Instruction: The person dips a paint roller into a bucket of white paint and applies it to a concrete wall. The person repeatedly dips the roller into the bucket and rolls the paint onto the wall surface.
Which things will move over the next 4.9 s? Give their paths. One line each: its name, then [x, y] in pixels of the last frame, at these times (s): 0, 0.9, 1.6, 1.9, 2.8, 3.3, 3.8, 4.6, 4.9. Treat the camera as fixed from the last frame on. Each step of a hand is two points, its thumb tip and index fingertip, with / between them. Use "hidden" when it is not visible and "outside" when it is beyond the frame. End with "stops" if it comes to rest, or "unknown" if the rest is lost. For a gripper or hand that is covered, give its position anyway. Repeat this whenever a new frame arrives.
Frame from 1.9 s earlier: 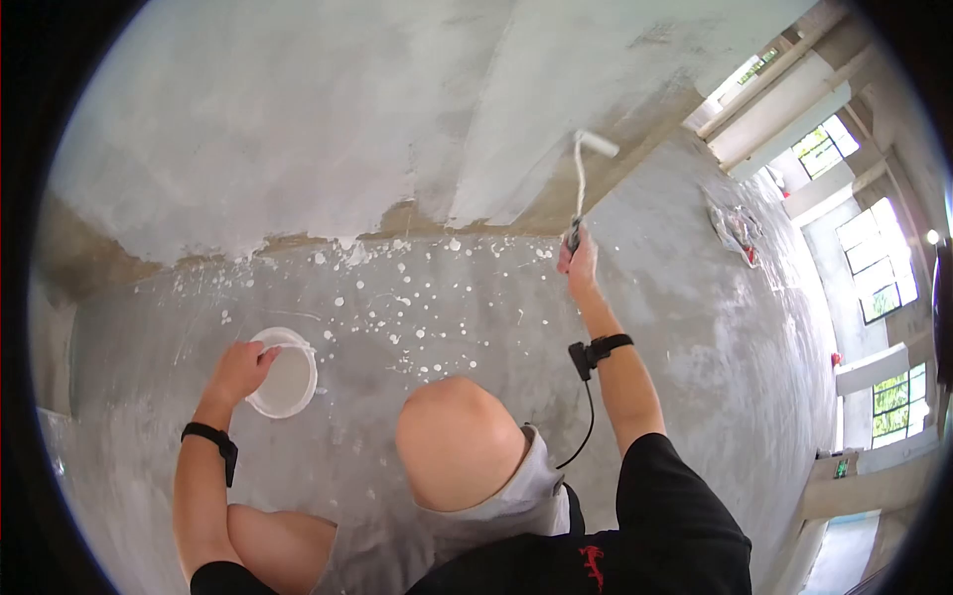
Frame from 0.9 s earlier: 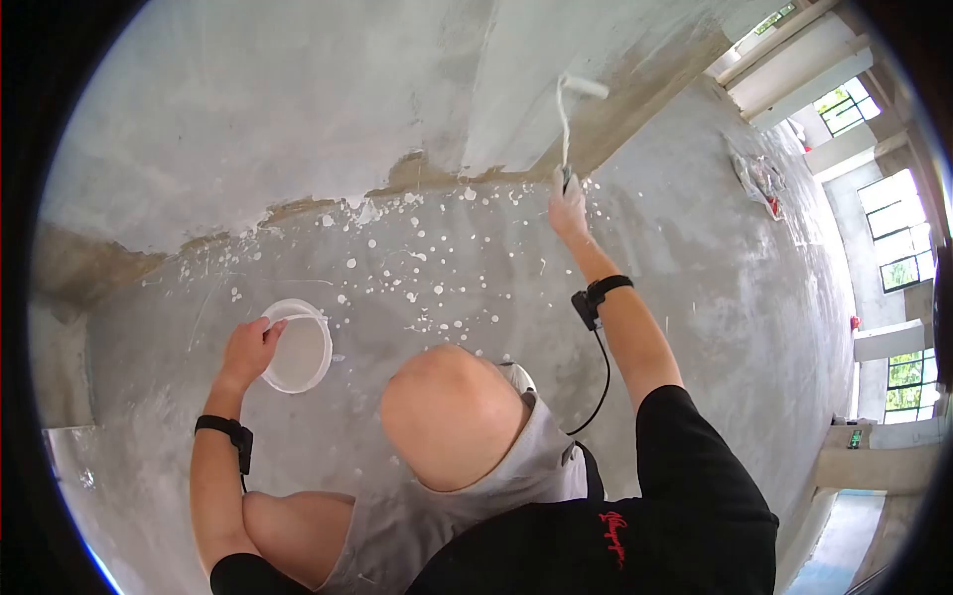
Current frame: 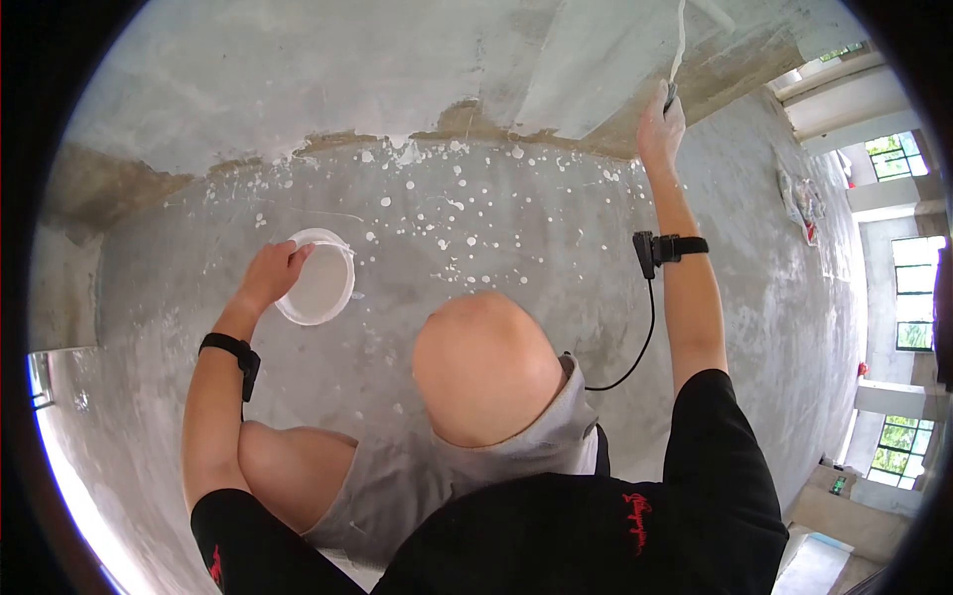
small paint roller: [681, 39] [546, 158] outside [721, 14] [717, 43] [752, 47] [648, 130] [708, 68] [626, 132]
right hand: [657, 87]/[652, 103] [547, 189]/[559, 201] [741, 47]/[729, 77] [715, 64]/[707, 90] [717, 99]/[712, 124] [747, 96]/[736, 114] [649, 169]/[647, 188] [701, 116]/[689, 136] [626, 171]/[624, 192]

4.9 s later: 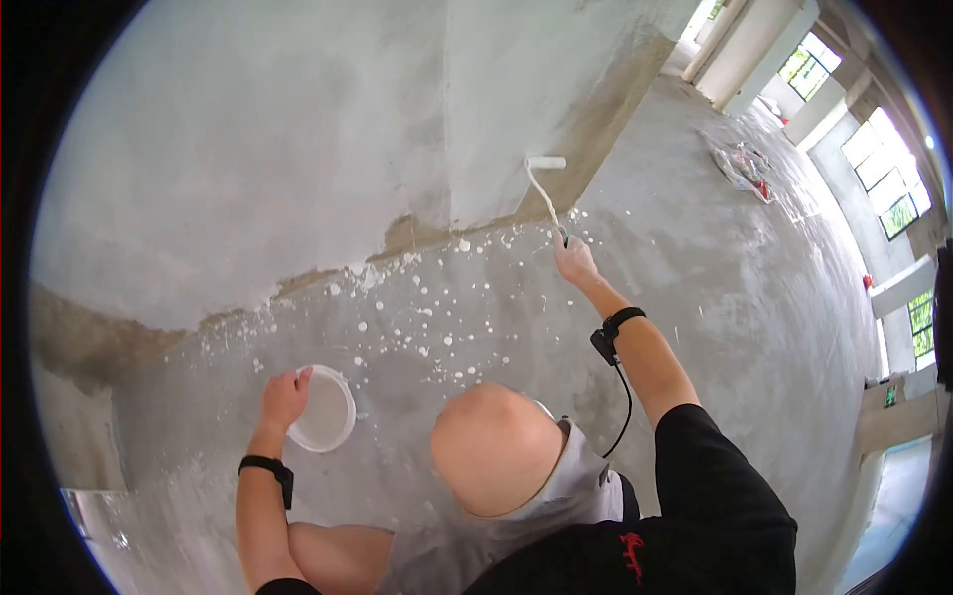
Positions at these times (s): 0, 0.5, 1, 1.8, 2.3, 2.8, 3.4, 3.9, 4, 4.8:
small paint roller: [543, 193] [556, 188] [619, 13] [558, 188] [507, 259] [414, 377] [387, 386] [385, 387] [381, 383] [408, 347]
white paint bucket: [317, 409] [316, 409] [319, 409] [322, 408] [320, 404] [327, 381] [359, 381] [359, 384] [357, 382] [335, 368]
left hand: [307, 372]/[296, 387] [306, 373]/[296, 387] [307, 368]/[297, 383] [306, 367]/[293, 381] [310, 378]/[296, 388] [313, 346]/[316, 367] [352, 337]/[354, 356] [356, 337]/[358, 351] [354, 335]/[356, 351] [311, 322]/[320, 340]
right hand: [555, 230]/[563, 248] [572, 220]/[584, 236] [638, 59]/[641, 86] [570, 227]/[572, 246] [528, 288]/[540, 297] [477, 383]/[486, 370] [420, 373]/[432, 354] [412, 375]/[424, 353] [412, 375]/[423, 352] [468, 335]/[489, 316]

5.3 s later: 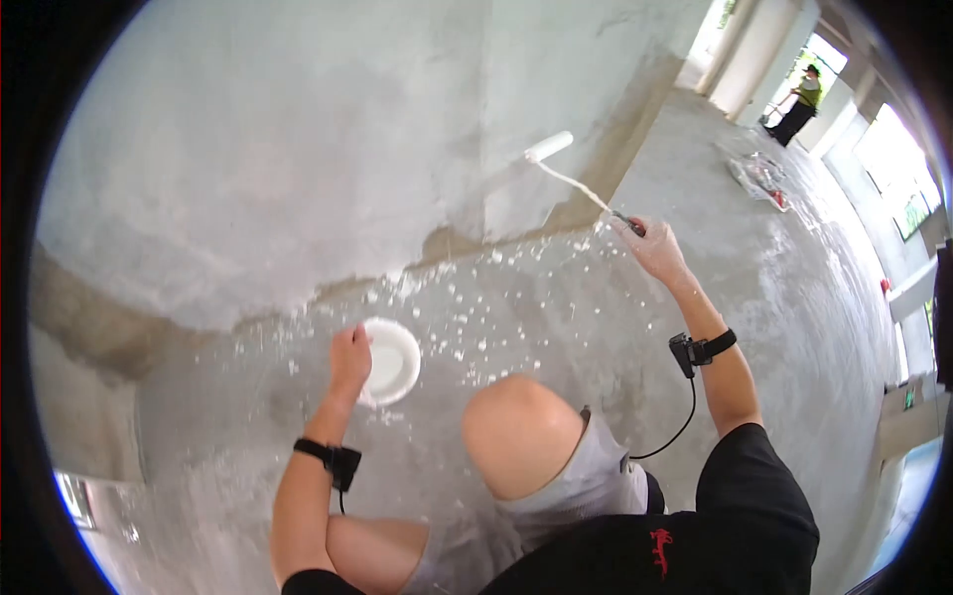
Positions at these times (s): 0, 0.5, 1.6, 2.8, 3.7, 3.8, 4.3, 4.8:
small paint roller: [573, 181] [690, 16] [621, 148] [639, 21] [619, 61] [623, 35] [621, 52] [581, 161]
left hand: [362, 325]/[365, 340] [366, 333]/[370, 350] [367, 336]/[370, 350] [372, 341]/[375, 356] [376, 343]/[377, 356] [376, 342]/[377, 356] [375, 344]/[376, 357] [370, 349]/[372, 365]
right hand: [615, 224]/[628, 235] [706, 63]/[712, 84] [641, 187]/[645, 202] [654, 67]/[655, 85] [629, 108]/[630, 129] [631, 82]/[630, 105] [631, 97]/[631, 115] [592, 205]/[599, 219]

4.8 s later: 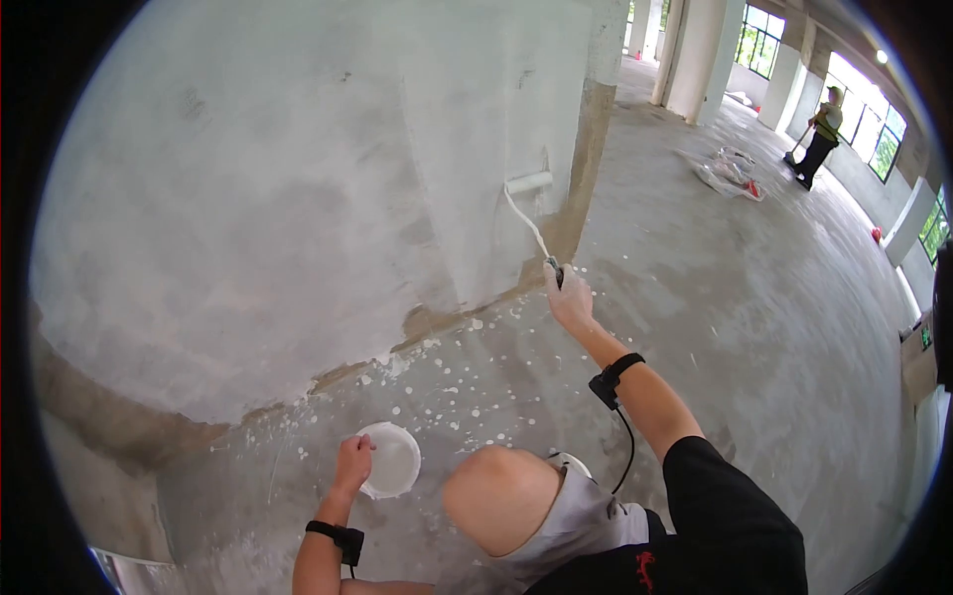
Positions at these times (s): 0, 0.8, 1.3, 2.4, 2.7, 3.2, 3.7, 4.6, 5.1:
small paint roller: [530, 225] [522, 52] [525, 247] [504, 77] [510, 221] [528, 297] [555, 150] [552, 246] [579, 47]
right hand: [548, 268]/[560, 278] [533, 105]/[539, 123] [537, 285]/[545, 294] [517, 134]/[525, 152] [522, 264]/[530, 275] [547, 331]/[555, 340] [571, 199]/[575, 211] [568, 284]/[574, 289] [591, 93]/[594, 106]

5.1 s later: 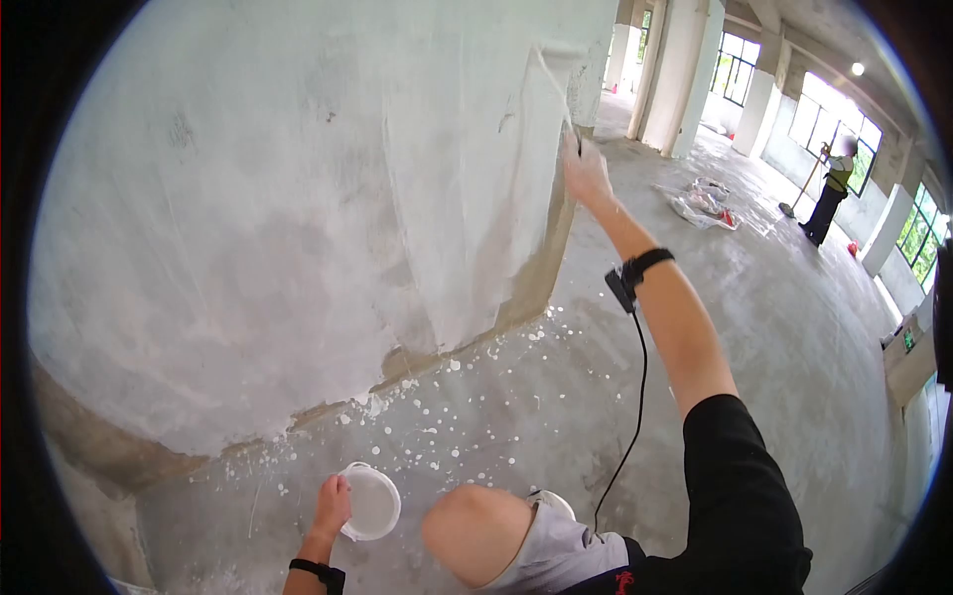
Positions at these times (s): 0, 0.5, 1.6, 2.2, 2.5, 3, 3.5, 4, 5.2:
small paint roller: [558, 89] [547, 210] [576, 94] [552, 270] [574, 181] [600, 97] [562, 251] [594, 119] [535, 203]
right hand: [568, 136]/[571, 149] [557, 254]/[559, 261] [592, 139]/[592, 147] [567, 306]/[571, 315] [582, 223]/[581, 229] [607, 138]/[606, 150] [577, 289]/[580, 296] [602, 164]/[600, 176] [547, 248]/[550, 257]

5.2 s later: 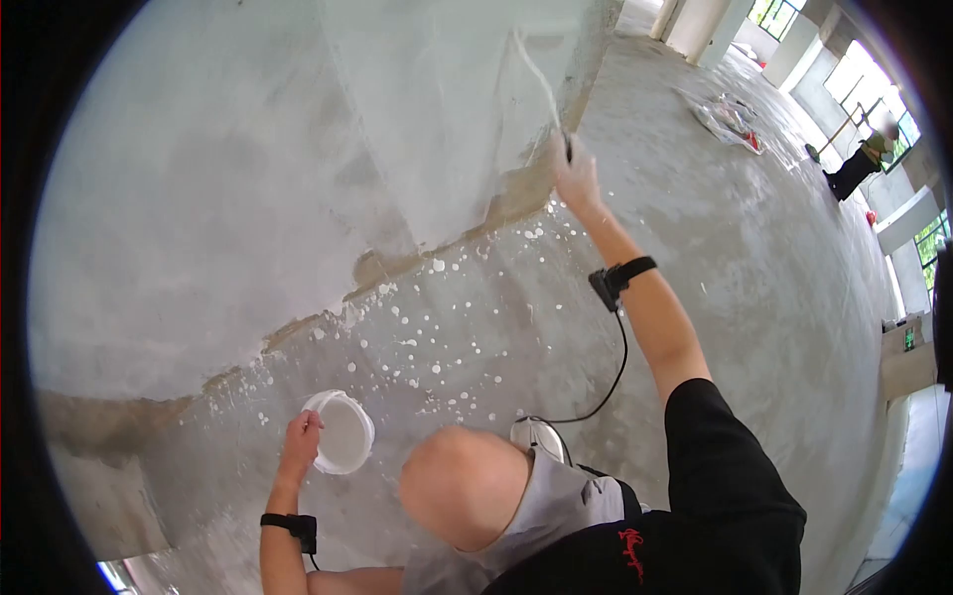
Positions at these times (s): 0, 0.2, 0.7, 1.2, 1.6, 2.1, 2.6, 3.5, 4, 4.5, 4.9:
small paint roller: [542, 80] [540, 105] [510, 222] [502, 31] [502, 141] [472, 246] [453, 77] [448, 229] [436, 189] [380, 80] [389, 187]
right hand: [554, 138]/[558, 149] [555, 158]/[556, 168] [529, 260]/[536, 269] [507, 92]/[505, 124] [514, 192]/[515, 214] [493, 287]/[499, 295] [464, 144]/[468, 163] [462, 272]/[470, 288] [452, 241]/[458, 248] [359, 68]/[369, 106] [410, 242]/[416, 248]

